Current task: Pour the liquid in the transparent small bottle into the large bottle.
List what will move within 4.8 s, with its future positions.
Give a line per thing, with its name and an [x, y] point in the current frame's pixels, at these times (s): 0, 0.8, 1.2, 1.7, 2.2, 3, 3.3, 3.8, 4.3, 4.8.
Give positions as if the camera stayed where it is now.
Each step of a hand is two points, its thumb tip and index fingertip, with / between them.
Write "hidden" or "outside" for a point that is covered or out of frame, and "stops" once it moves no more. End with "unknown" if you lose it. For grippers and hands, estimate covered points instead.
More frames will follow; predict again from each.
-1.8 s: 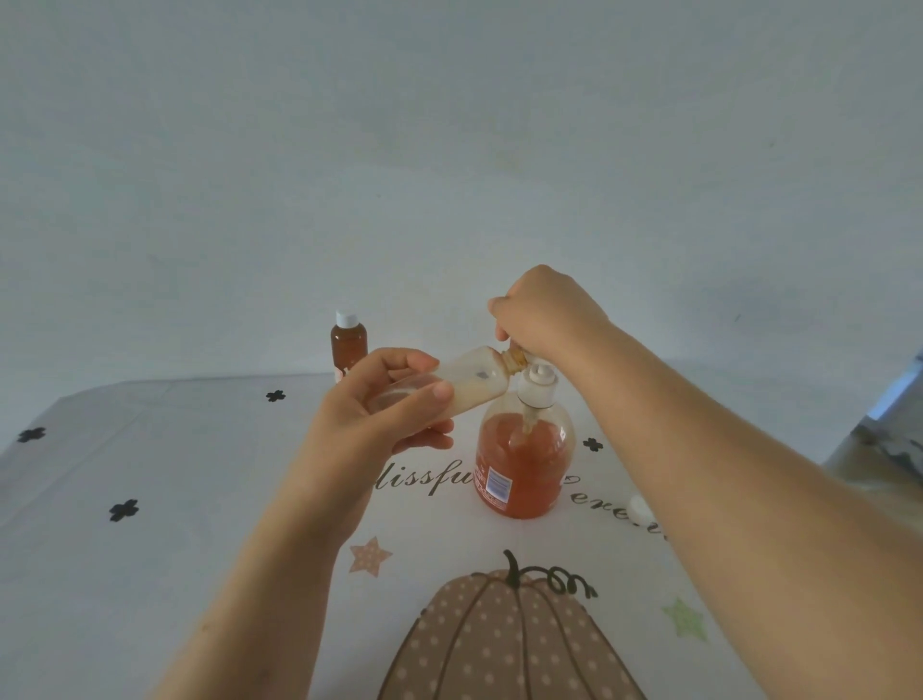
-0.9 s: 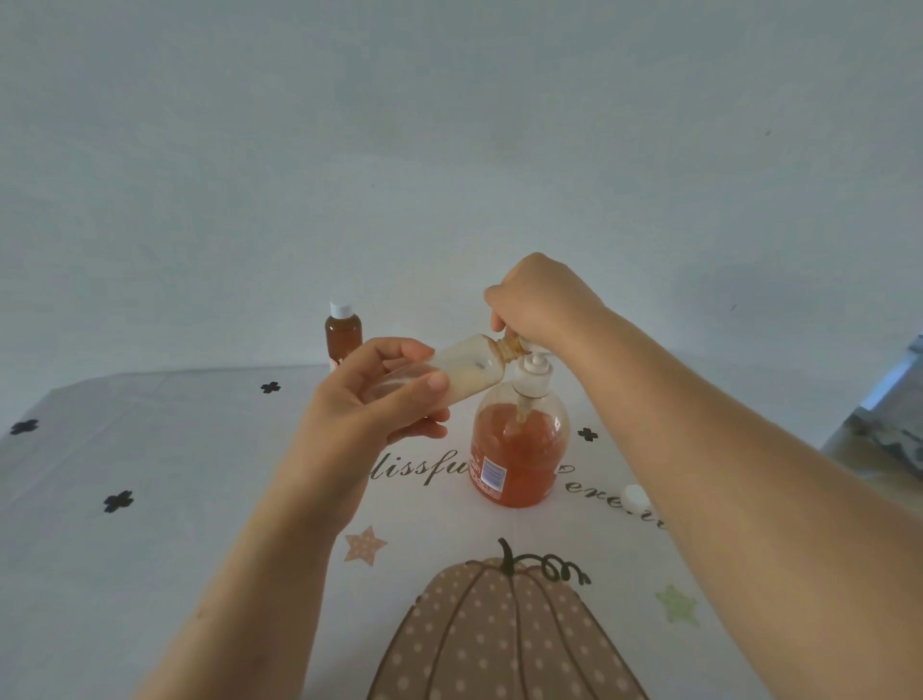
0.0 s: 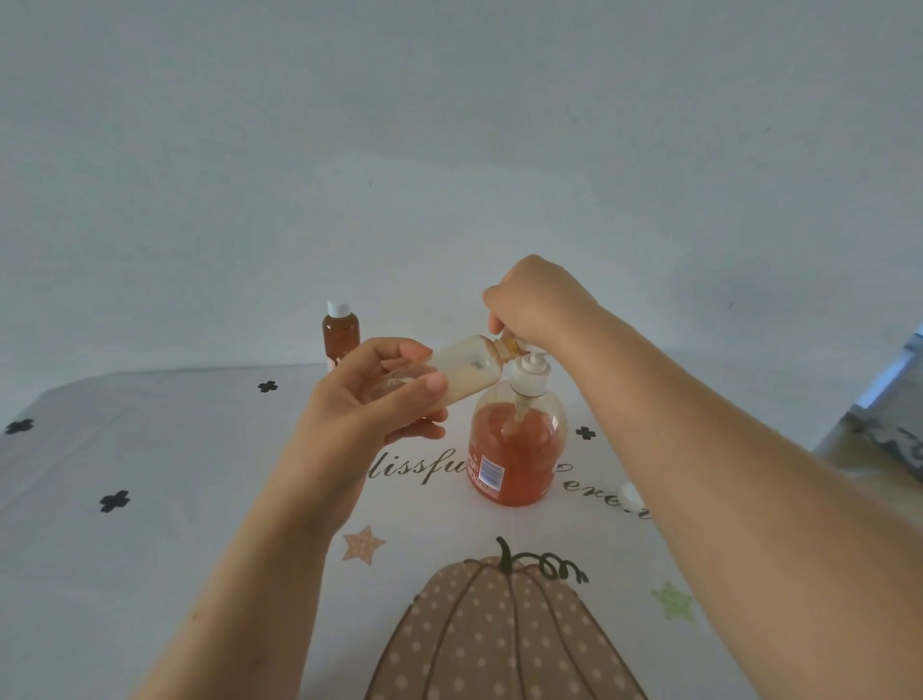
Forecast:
right hand: [505, 309]/[490, 326] [505, 299]/[494, 318] [505, 312]/[493, 331] [503, 310]/[492, 330] [496, 298]/[490, 316] [495, 292]/[490, 314] [493, 304]/[488, 329] [493, 294]/[488, 318] [473, 302]/[478, 343] [477, 289]/[481, 316]

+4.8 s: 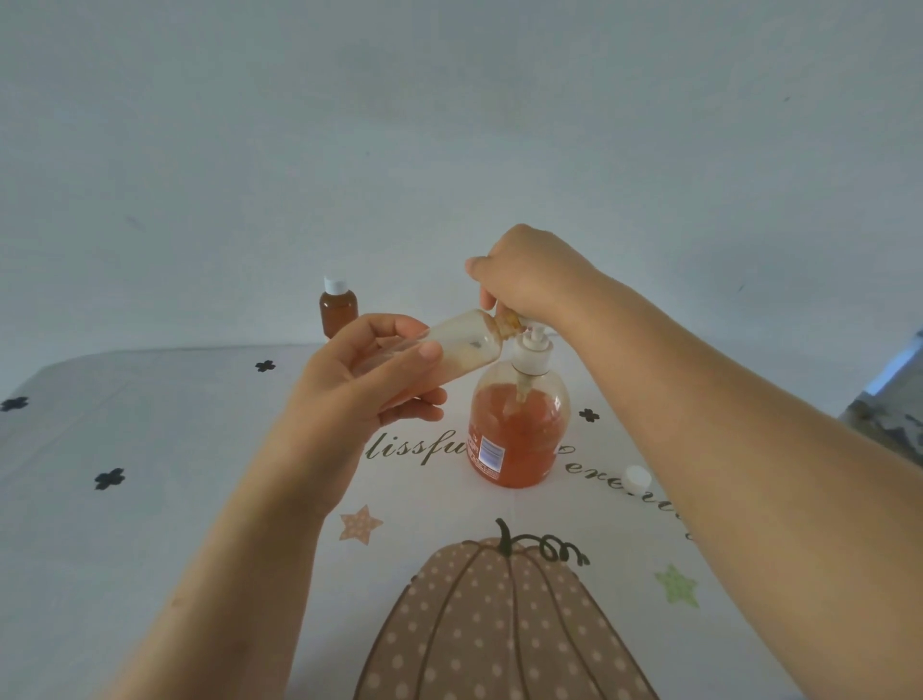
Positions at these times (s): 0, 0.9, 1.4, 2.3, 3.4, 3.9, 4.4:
right hand: [479, 265]/[483, 294] [478, 257]/[484, 304] [480, 271]/[481, 320] [490, 265]/[489, 304] [493, 257]/[493, 296] [491, 271]/[487, 310] [491, 264]/[488, 308]

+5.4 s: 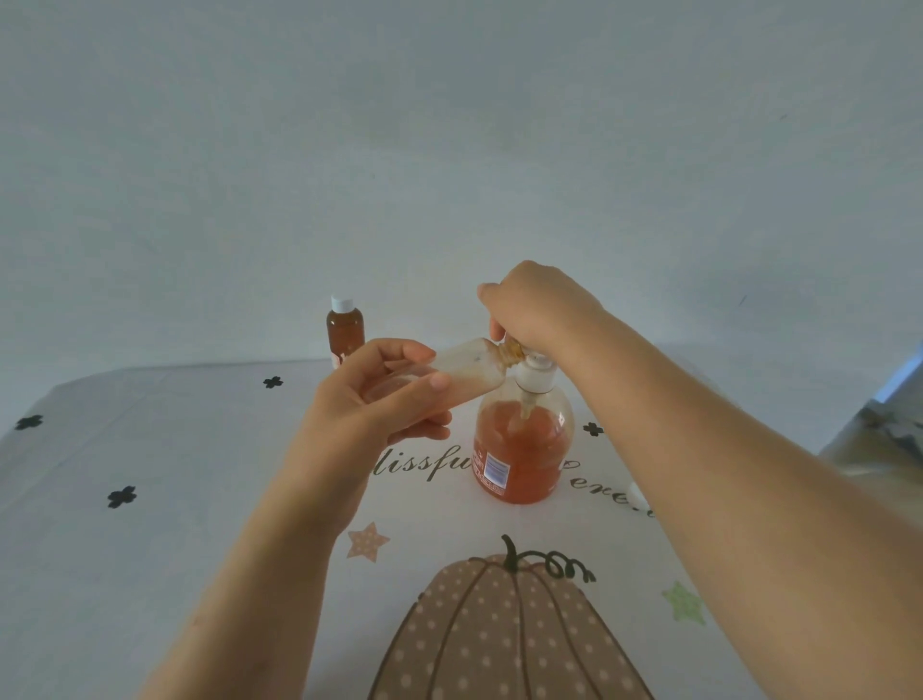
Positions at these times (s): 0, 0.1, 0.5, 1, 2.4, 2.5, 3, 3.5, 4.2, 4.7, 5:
right hand: [497, 293]/[494, 329] [497, 294]/[493, 331] [502, 273]/[500, 311] [498, 293]/[493, 332] [503, 290]/[495, 325] [504, 292]/[494, 327] [505, 286]/[496, 323] [503, 302]/[492, 334] [500, 291]/[493, 323] stops

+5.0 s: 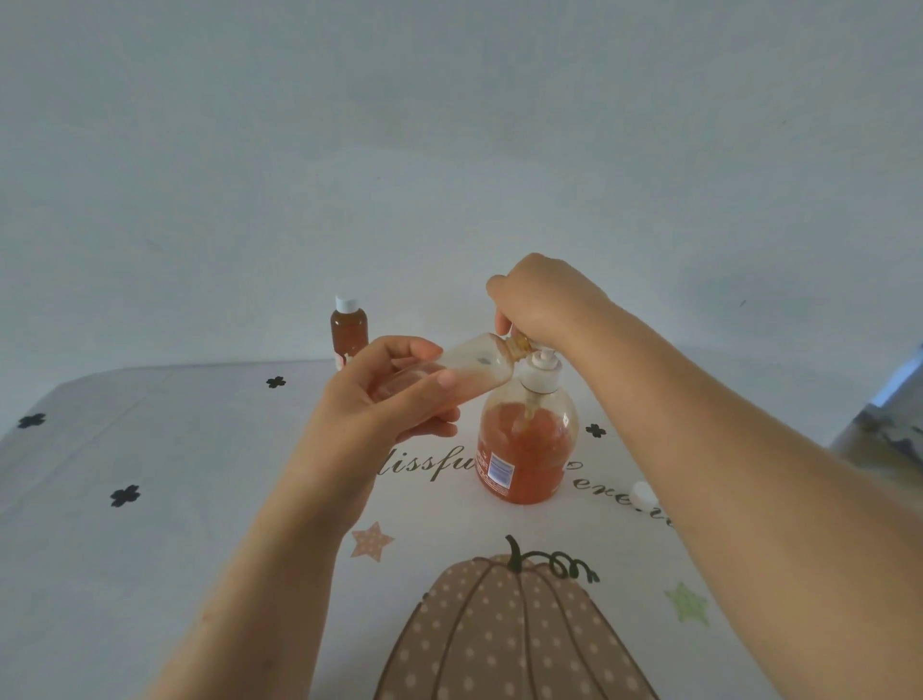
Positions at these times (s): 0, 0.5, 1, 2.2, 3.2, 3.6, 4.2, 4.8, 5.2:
left hand: [450, 381]/[444, 364] [452, 382]/[440, 365] [450, 384]/[440, 367] [449, 381]/[439, 364] [451, 381]/[441, 360] [452, 377]/[440, 363] [451, 376]/[443, 361] [467, 410]/[448, 357] [462, 408]/[448, 356]
right hand: [509, 294]/[499, 325] [507, 298]/[495, 333] [501, 307]/[493, 342] [496, 296]/[493, 333] [498, 287]/[488, 335] [500, 304]/[491, 350] stops

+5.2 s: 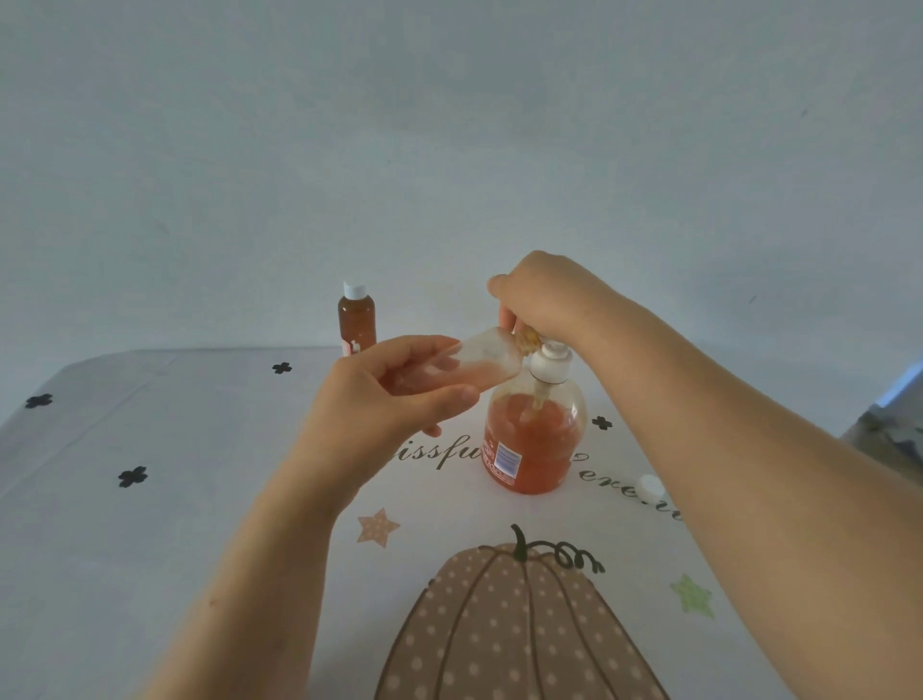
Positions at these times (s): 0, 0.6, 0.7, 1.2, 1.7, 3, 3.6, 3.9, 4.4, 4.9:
right hand: [506, 296]/[498, 333] [503, 277]/[502, 321] [503, 275]/[501, 323] [498, 282]/[498, 333] [498, 274]/[500, 326] [514, 282]/[501, 322] [515, 304]/[501, 333] [515, 290]/[498, 323] [518, 303]/[499, 329] [517, 286]/[505, 313]

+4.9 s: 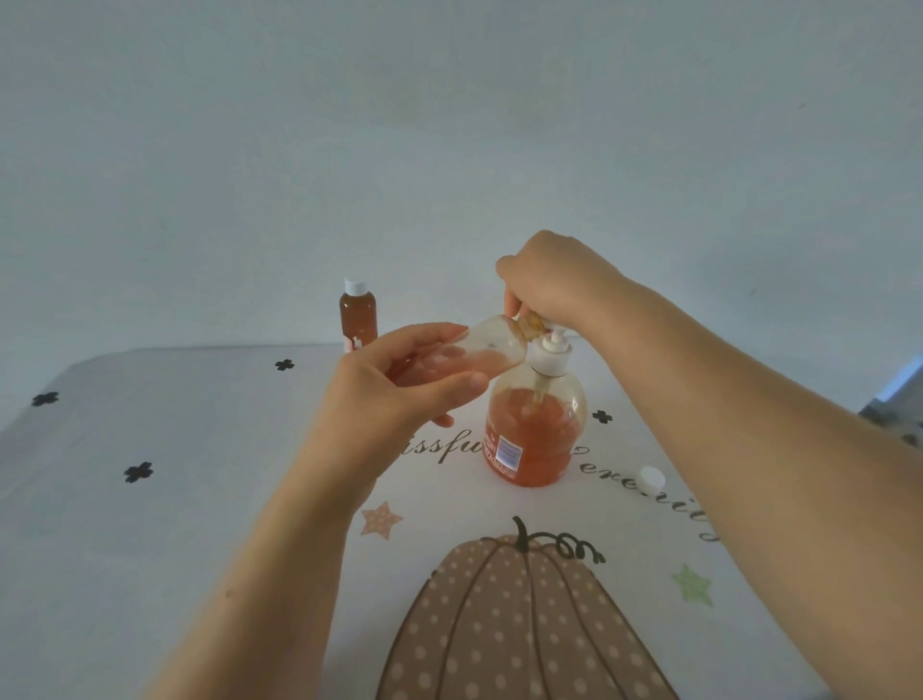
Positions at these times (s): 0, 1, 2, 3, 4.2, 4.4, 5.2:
right hand: [516, 281]/[505, 308] [523, 293]/[508, 313] [514, 293]/[500, 325] [512, 297]/[497, 329] [519, 288]/[506, 315] [522, 277]/[510, 304] [517, 275]/[508, 304]

